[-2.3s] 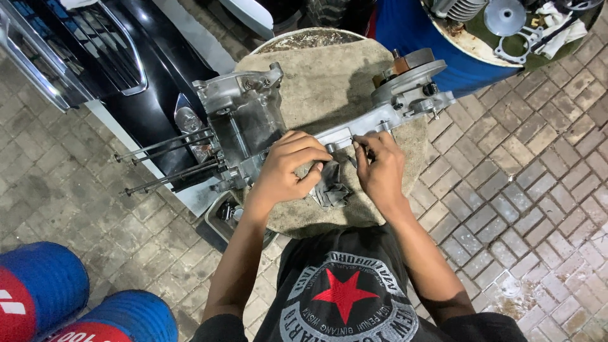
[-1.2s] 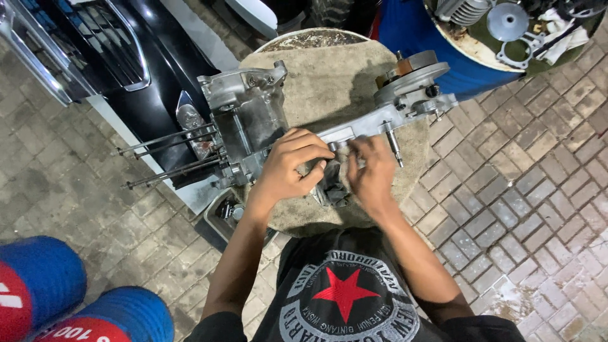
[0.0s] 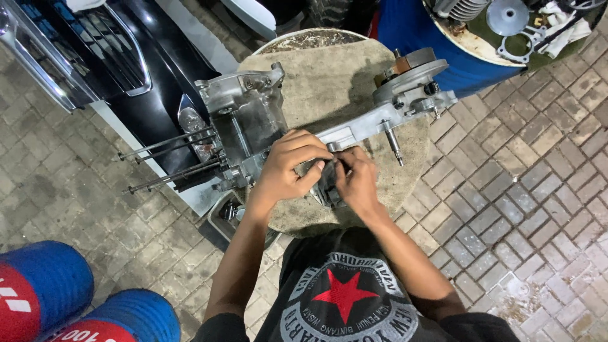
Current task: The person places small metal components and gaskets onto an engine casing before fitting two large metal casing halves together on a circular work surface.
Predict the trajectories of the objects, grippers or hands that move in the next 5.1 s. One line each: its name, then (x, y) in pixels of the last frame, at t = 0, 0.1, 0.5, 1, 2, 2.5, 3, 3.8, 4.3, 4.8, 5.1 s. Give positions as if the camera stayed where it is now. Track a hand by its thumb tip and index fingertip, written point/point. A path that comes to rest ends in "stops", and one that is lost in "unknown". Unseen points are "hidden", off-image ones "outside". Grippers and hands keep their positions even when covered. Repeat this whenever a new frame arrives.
small grey abrasive block: (337, 157) (333, 160) (345, 140) (337, 143) (340, 148) (337, 146) (355, 144) (354, 139) (338, 148) (348, 141) (357, 136)
right hand: (337, 165)/(334, 159) (332, 165)/(330, 161) (356, 142)/(351, 138) (339, 147)/(336, 142) (346, 161)/(339, 153) (342, 155)/(336, 147) (359, 153)/(352, 147) (364, 147)/(357, 142) (342, 155)/(336, 150) (357, 146)/(348, 141) (366, 141)/(359, 136)

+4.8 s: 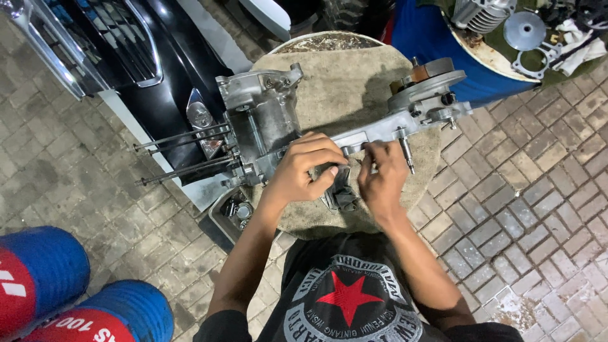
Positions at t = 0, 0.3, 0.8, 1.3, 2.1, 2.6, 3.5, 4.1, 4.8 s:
small metal scraper blade: (358, 161) (358, 161) (365, 169) (371, 177) (367, 165) (356, 166) (351, 151) (347, 151) (353, 145)
small grey abrasive block: (364, 146) (373, 142) (352, 150) hidden hidden (385, 184) stops
left hand: (336, 165)/(349, 165) (337, 165)/(347, 165) (333, 163)/(347, 165) (337, 153)/(343, 162) (346, 149)/(346, 154) (344, 155)/(346, 150) (340, 161)/(349, 141) (341, 158)/(343, 144) (341, 159)/(346, 139)
right hand: (371, 151)/(363, 146) (381, 146)/(374, 142) (358, 158)/(352, 151) (379, 184)/(375, 187) (354, 152)/(358, 161) (345, 147)/(349, 159) (349, 145)/(349, 155) (340, 151)/(344, 153) (342, 141)/(348, 153)

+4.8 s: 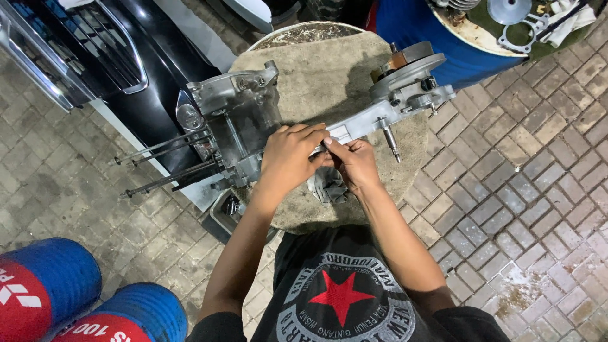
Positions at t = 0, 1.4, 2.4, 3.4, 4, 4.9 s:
small metal scraper blade: (326, 143) (327, 152) (344, 174) (344, 174) hidden hidden
left hand: (324, 155)/(327, 135) (315, 139)/(326, 139) (318, 142)/(326, 138) (322, 146)/(325, 142) (323, 147)/(324, 145) (318, 144)/(324, 144)
right hand: (323, 137)/(331, 147) (333, 145)/(338, 159) (372, 174)/(375, 167) (301, 183)/(301, 173) (336, 196)/(335, 182) (326, 193)/(325, 183)

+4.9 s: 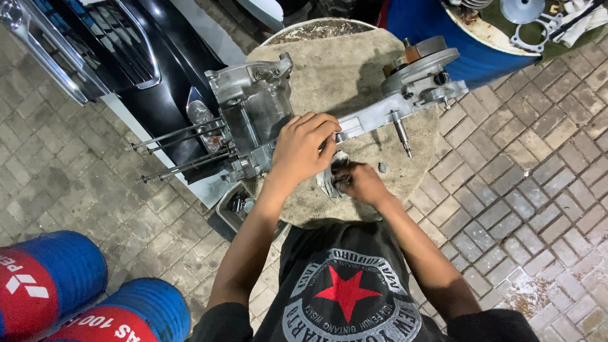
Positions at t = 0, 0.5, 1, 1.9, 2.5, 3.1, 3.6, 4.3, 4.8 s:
dark folded sandpaper piece: (345, 179) (354, 178) (344, 135) stops
crumpled grey rag: (333, 179) (340, 199) stops
left hand: (332, 133)/(337, 134) (330, 133)/(337, 133) (332, 137)/(337, 130) (327, 133)/(335, 129) (326, 130)/(334, 129) (319, 128)/(333, 129) (327, 136)/(335, 130) (328, 155)/(333, 146) (336, 153)/(337, 146)
right hand: (335, 187)/(334, 178) (342, 180)/(348, 176) (350, 141)/(343, 133) (350, 148)/(341, 140) (349, 151)/(342, 140) (345, 150)/(342, 136) (346, 147)/(345, 132) (343, 137)/(344, 133) (348, 136)/(343, 132)

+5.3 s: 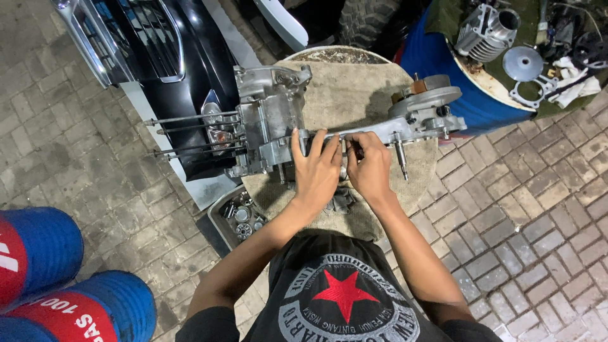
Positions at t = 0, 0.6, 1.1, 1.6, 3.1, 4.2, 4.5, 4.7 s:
left hand: (336, 159)/(340, 153) (335, 159)/(342, 152) (339, 174)/(344, 171) (336, 172)/(343, 163) (337, 173)/(341, 150) (332, 173)/(339, 149) (331, 170)/(337, 146) (335, 174)/(340, 152)

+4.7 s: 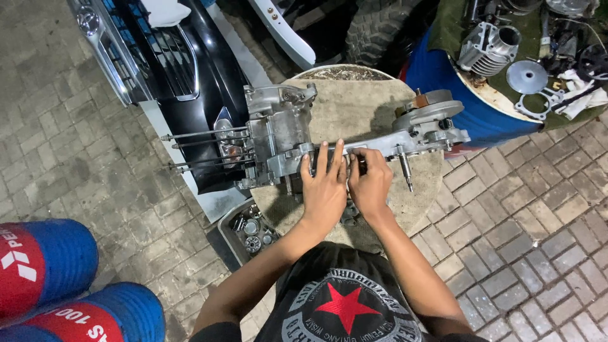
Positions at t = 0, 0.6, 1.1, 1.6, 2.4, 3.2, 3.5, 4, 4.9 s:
small metal scraper blade: hidden hidden hidden (363, 186) (339, 185) (330, 163) stops
left hand: (338, 185)/(343, 164) (338, 176)/(338, 162) (338, 187)/(340, 174) (343, 208)/(349, 198) (330, 197)/(325, 200) (322, 139)/(318, 137) (323, 141)/(318, 142) stops
right hand: (355, 155)/(354, 153) (353, 152)/(351, 148) (353, 161)/(351, 160) (369, 183)/(376, 178) (343, 192)/(339, 193) (328, 163)/(334, 169) (333, 156)/(331, 167) (335, 159)/(341, 163) (332, 159)/(332, 171)

